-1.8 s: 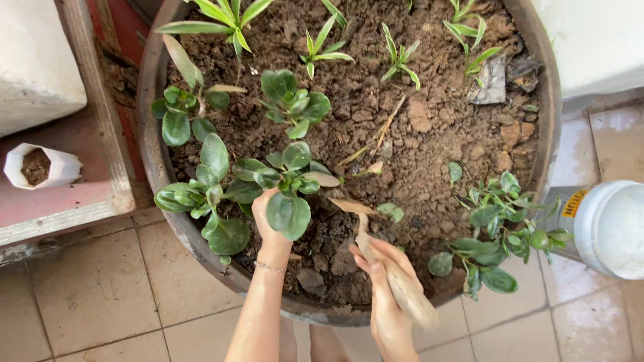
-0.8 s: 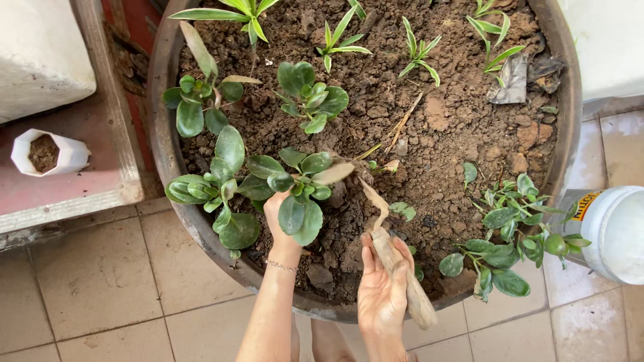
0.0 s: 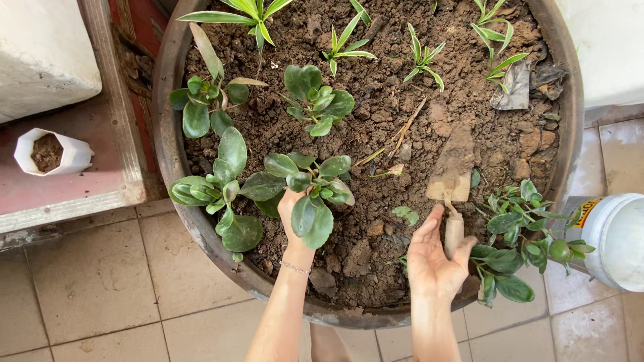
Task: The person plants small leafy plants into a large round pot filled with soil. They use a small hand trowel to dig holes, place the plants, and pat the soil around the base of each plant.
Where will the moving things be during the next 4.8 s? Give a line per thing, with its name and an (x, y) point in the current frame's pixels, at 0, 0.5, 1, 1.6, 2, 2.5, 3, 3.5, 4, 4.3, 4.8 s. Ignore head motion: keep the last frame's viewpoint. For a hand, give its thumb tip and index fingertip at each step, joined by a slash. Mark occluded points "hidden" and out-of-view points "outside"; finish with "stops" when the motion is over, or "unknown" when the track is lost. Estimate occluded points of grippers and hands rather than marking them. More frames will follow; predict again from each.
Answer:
small round-leaved plant with one pale leaf: (314, 187) (330, 184) (329, 189) (334, 192) (340, 195) (325, 192) stops
left hand: (309, 184)/(312, 175) (318, 193)/(316, 192) (315, 202)/(322, 185) (312, 197)/(318, 197) (311, 196)/(321, 191) (316, 205)/(308, 163) (328, 203)/(310, 155) (324, 205)/(310, 167) (312, 219)/(305, 197) (315, 208)/(302, 179) (315, 222)/(311, 192)
right hand: (479, 236)/(452, 210) (334, 213)/(341, 198) (338, 180)/(343, 166) (326, 252)/(347, 226) (319, 211)/(330, 202) (321, 206)/(332, 186) (331, 201)/(337, 185) (331, 199)/(339, 178) (332, 209)/(344, 183) (327, 211)/(353, 179) (322, 222)/(338, 190)

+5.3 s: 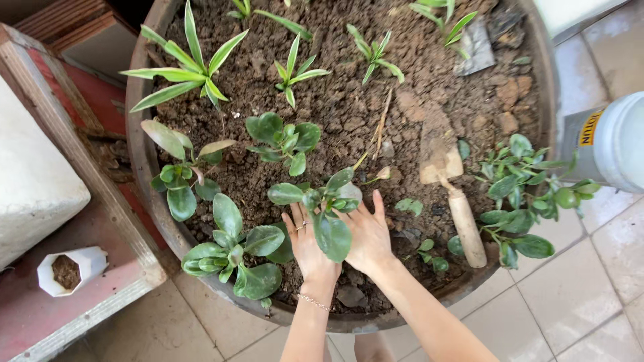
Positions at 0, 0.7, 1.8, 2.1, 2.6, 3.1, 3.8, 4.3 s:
left hand: (335, 233)/(319, 200) (335, 241)/(315, 216) (337, 261)/(329, 232) (309, 243)/(298, 211) (302, 217)/(302, 181) (308, 235)/(284, 206) (304, 220)/(285, 210) (320, 230)/(313, 205)
right hand: (330, 238)/(329, 202) (347, 242)/(352, 210) (316, 220)/(323, 194) (323, 217)/(346, 204) (318, 224)/(340, 192) (328, 222)/(326, 192) (346, 258)/(354, 216) (342, 265)/(333, 237)

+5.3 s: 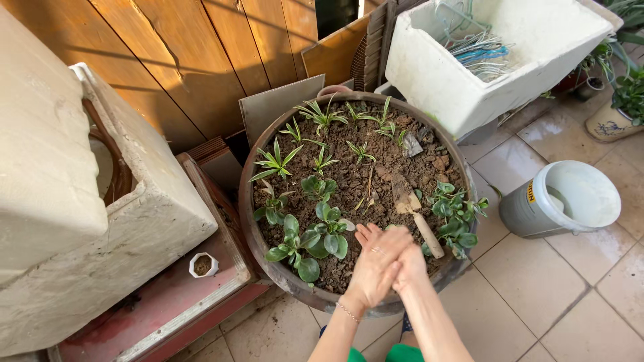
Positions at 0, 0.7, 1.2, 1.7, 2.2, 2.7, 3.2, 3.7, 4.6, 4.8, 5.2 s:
larger leafy plant with root ball: hidden hidden hidden hidden hidden hidden hidden (563, 29) outside outside outside
left hand: (399, 262)/(407, 238) (508, 201)/(506, 181) (524, 162)/(502, 152) outside outside outside (594, 35)/(589, 37) (582, 41)/(579, 44) outside outside outside
right hand: (403, 233)/(370, 229) (470, 196)/(461, 175) (556, 163)/(530, 164) outside outside outside (594, 24)/(582, 21) (576, 26)/(571, 24) outside outside outside

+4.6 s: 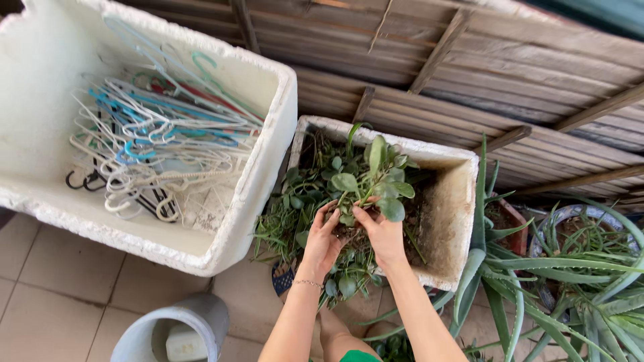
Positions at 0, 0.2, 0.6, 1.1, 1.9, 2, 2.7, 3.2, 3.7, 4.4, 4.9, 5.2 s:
larger leafy plant with root ball: (370, 189) (385, 165) (474, 183) (544, 171) hidden hidden hidden outside outside outside outside outside
left hand: (335, 211)/(337, 200) (342, 197)/(342, 176) (421, 220)/(416, 176) (382, 180)/(416, 158) unknown
right hand: (356, 210)/(364, 200) (375, 213)/(382, 198) (443, 184)/(426, 166) (428, 210)/(448, 171) unknown

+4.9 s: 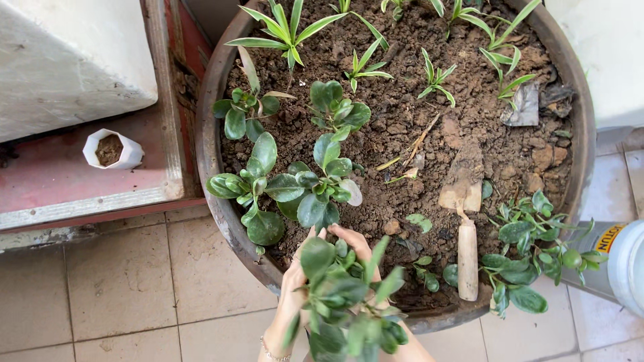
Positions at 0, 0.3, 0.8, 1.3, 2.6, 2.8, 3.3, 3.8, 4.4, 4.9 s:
wooden-handled hand trowel: (463, 215) (463, 215) (463, 215) (463, 215) (449, 273) (474, 265) (461, 256) (432, 283) (414, 256) (396, 254)
larger leafy plant with root ball: (344, 297) (321, 291) (325, 294) (315, 279) (227, 278) (200, 293) (256, 212) (275, 210) (287, 208) (266, 211)
left hand: (332, 277)/(331, 243) (333, 266)/(328, 238) (346, 305)/(349, 276) (335, 269)/(328, 245) (304, 270)/(293, 255) (280, 267)/(271, 253) (323, 247)/(312, 232) (329, 244)/(320, 233) (323, 242)/(313, 232) (312, 247)/(306, 238)
right hand: (344, 268)/(337, 228) (357, 242)/(345, 223) (353, 232)/(327, 235) (426, 270)/(443, 231) (467, 303)/(490, 283) (501, 270)/(513, 251) (473, 253)/(474, 263) (449, 299)/(450, 305) (417, 264)/(423, 272) (387, 262)/(392, 265)

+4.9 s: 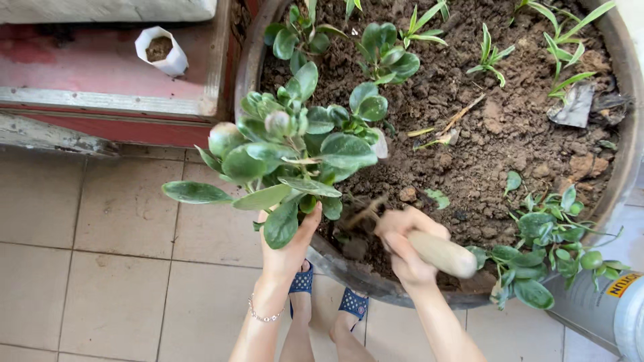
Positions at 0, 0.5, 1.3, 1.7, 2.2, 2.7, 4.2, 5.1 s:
wooden-handled hand trowel: (399, 231) (393, 230) (418, 270) (438, 294) (427, 284) (434, 277) (384, 230) (421, 278)
larger leafy plant with root ball: (280, 161) (297, 170) (359, 207) (351, 232) (353, 225) (374, 218) (232, 175) (352, 193)
left hand: (317, 205)/(314, 196) (326, 209)/(316, 197) (349, 220)/(347, 201) (347, 240)/(350, 215) (337, 224)/(345, 197) (345, 228)/(346, 212) (283, 211)/(291, 183) (341, 224)/(348, 208)
right hand: (389, 231)/(394, 236) (384, 239)/(391, 243) (442, 286)/(435, 285) (442, 308)/(439, 304) (425, 285)/(426, 285) (448, 283)/(450, 287) (367, 239)/(377, 245) (442, 312)/(437, 315)

